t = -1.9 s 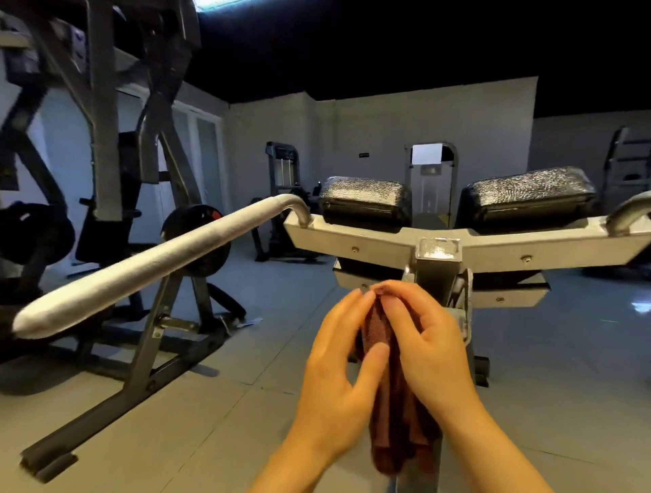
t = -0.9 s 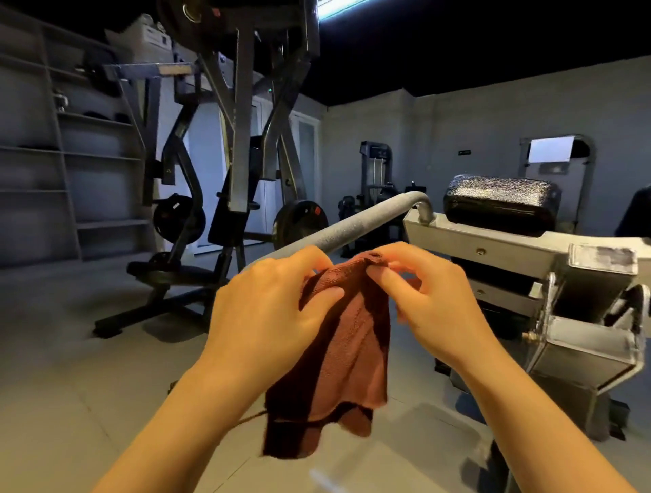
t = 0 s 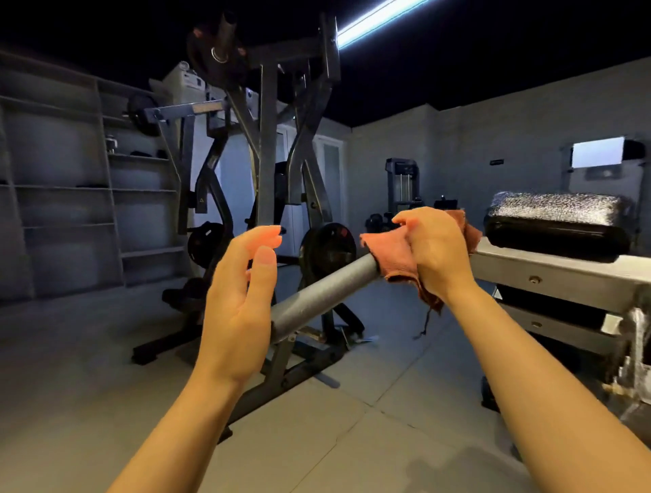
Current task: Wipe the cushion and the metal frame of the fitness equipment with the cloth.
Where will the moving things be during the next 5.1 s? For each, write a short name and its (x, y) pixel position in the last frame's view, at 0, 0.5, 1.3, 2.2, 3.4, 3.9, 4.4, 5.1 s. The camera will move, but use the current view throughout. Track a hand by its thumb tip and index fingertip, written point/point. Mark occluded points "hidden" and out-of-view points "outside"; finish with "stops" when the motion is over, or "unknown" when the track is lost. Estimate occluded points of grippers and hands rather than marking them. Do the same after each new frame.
reddish-brown cleaning cloth: (402, 256) (423, 225) (448, 221) (277, 325) (368, 291) (335, 487) outside outside
left hand: (268, 246)/(287, 227) (291, 253)/(306, 215) (289, 258)/(300, 214) (189, 299)/(228, 253) (231, 290)/(254, 239) (301, 435)/(288, 401) outside (396, 486)/(406, 480)
right hand: (400, 228)/(393, 231) (423, 224)/(426, 205) (458, 205)/(433, 204) (275, 349)/(269, 309) (319, 296)/(309, 270) (358, 452)/(338, 412) outside outside/(394, 476)

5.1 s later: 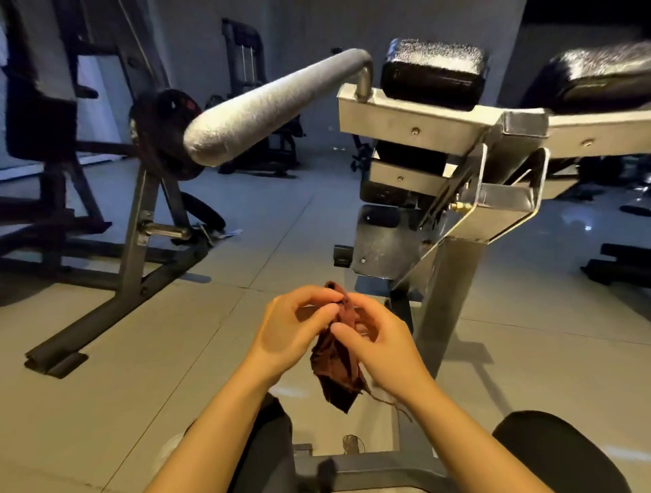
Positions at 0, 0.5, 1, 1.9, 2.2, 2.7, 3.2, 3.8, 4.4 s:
reddish-brown cleaning cloth: (338, 354) (359, 341) (151, 269) (320, 51) (353, 57) (329, 61) (227, 131) (286, 220) (337, 267)
left hand: (333, 307)/(344, 297) (342, 278)/(342, 268) (132, 278)/(188, 240) (256, 121)/(257, 120) (274, 104)/(286, 87) (305, 109)/(324, 83) (248, 155)/(251, 129) (300, 216)/(302, 203) (362, 244)/(363, 240)
right hand: (332, 323)/(334, 298) (401, 290)/(411, 272) (167, 227)/(167, 192) (326, 116)/(319, 51) (347, 100)/(340, 62) (319, 87)/(344, 70) (209, 186)/(217, 113) (283, 220)/(300, 190) (361, 272)/(361, 251)

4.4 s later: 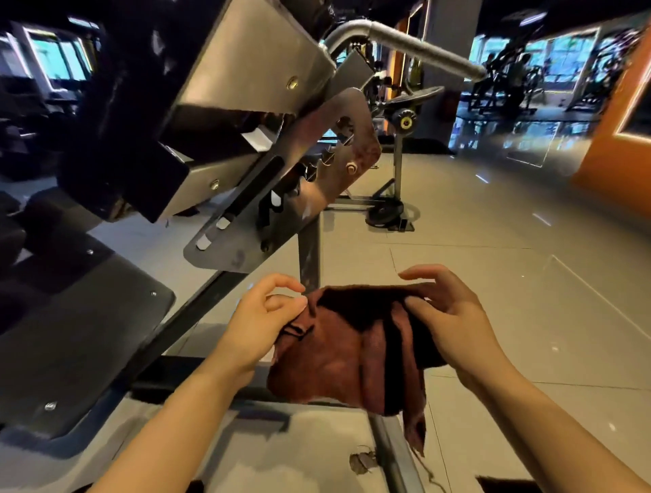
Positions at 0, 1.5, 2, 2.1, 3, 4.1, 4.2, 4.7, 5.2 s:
reddish-brown cleaning cloth: (354, 348) (293, 407) (287, 434) (299, 451) (310, 444) (311, 452) (311, 453) (312, 413) (322, 412)
left hand: (303, 300)/(305, 292) (259, 344)/(261, 349) (269, 376)/(273, 377) (276, 409)/(283, 409) (292, 425)/(266, 428) (280, 376)/(285, 375) (276, 370)/(285, 374) (253, 362)/(257, 359) (248, 343)/(264, 366)
right hand: (405, 297)/(398, 278) (339, 339)/(336, 342) (354, 399)/(342, 408) (345, 390)/(328, 408) (366, 405)/(358, 401) (374, 369)/(377, 373) (376, 373)/(375, 370) (370, 362)/(383, 369) (397, 360)/(392, 344)

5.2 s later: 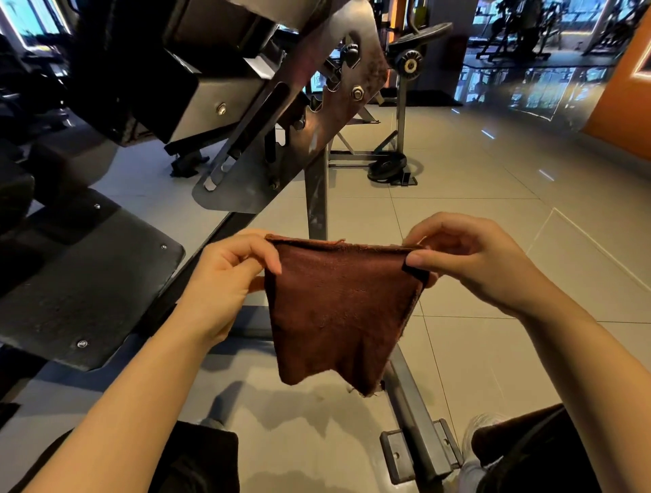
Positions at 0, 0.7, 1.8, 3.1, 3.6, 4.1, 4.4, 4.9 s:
reddish-brown cleaning cloth: (341, 307) (334, 330) (341, 315) (323, 306) (310, 337) (387, 322) (334, 316) (312, 264)
left hand: (268, 256)/(287, 265) (340, 265)/(367, 229) (274, 299)/(280, 306) (297, 304)/(300, 253) (291, 310)/(287, 260) (314, 339)/(316, 317) (301, 307)/(287, 302) (279, 234)/(282, 225)
right hand: (410, 258)/(404, 248) (331, 248)/(323, 238) (411, 223)/(416, 231) (335, 249)/(342, 253) (298, 315)/(297, 298) (360, 259)/(349, 254) (369, 281)/(361, 273) (364, 210)/(351, 208)

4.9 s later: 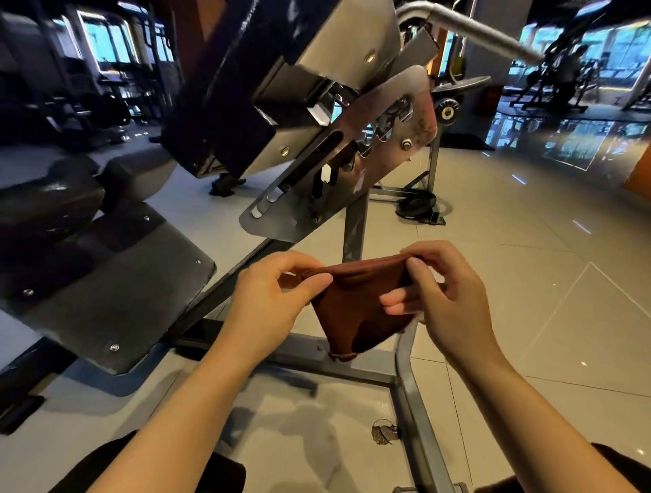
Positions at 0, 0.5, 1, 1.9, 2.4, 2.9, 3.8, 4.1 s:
reddish-brown cleaning cloth: (358, 303) (238, 189) (122, 78) outside (212, 61) (224, 18) (211, 63) outside
left hand: (330, 271)/(333, 263) (192, 139)/(185, 131) (161, 75)/outside outside (250, 59)/outside outside (209, 32)/outside outside
right hand: (411, 256)/(400, 254) (269, 161)/(270, 144) (170, 77)/(171, 64) outside (294, 62)/outside (268, 41)/outside (255, 24)/outside (264, 25)/outside

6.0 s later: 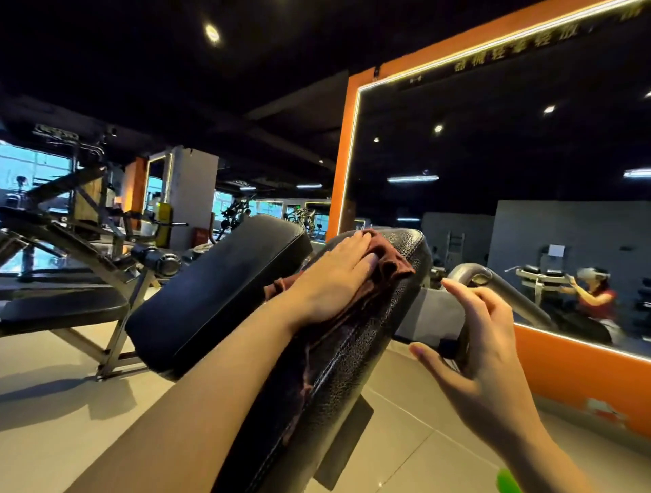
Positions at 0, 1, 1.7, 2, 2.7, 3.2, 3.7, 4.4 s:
reddish-brown cleaning cloth: (344, 305) (334, 331) (286, 389) (299, 449) (342, 366) (392, 282) (336, 385) (331, 397)
left hand: (375, 259)/(372, 238) (353, 281)/(348, 250) (298, 341)/(294, 303) (344, 432)/(309, 347) (362, 344)/(356, 291) (421, 251)/(413, 223) (359, 358)/(355, 298) (351, 371)/(332, 304)
right hand: (412, 349)/(446, 277) (404, 351)/(439, 279) (403, 344)/(453, 274) (399, 343)/(454, 277) (402, 345)/(456, 280) (407, 341)/(462, 280) (404, 345)/(462, 280) (405, 349)/(462, 282)

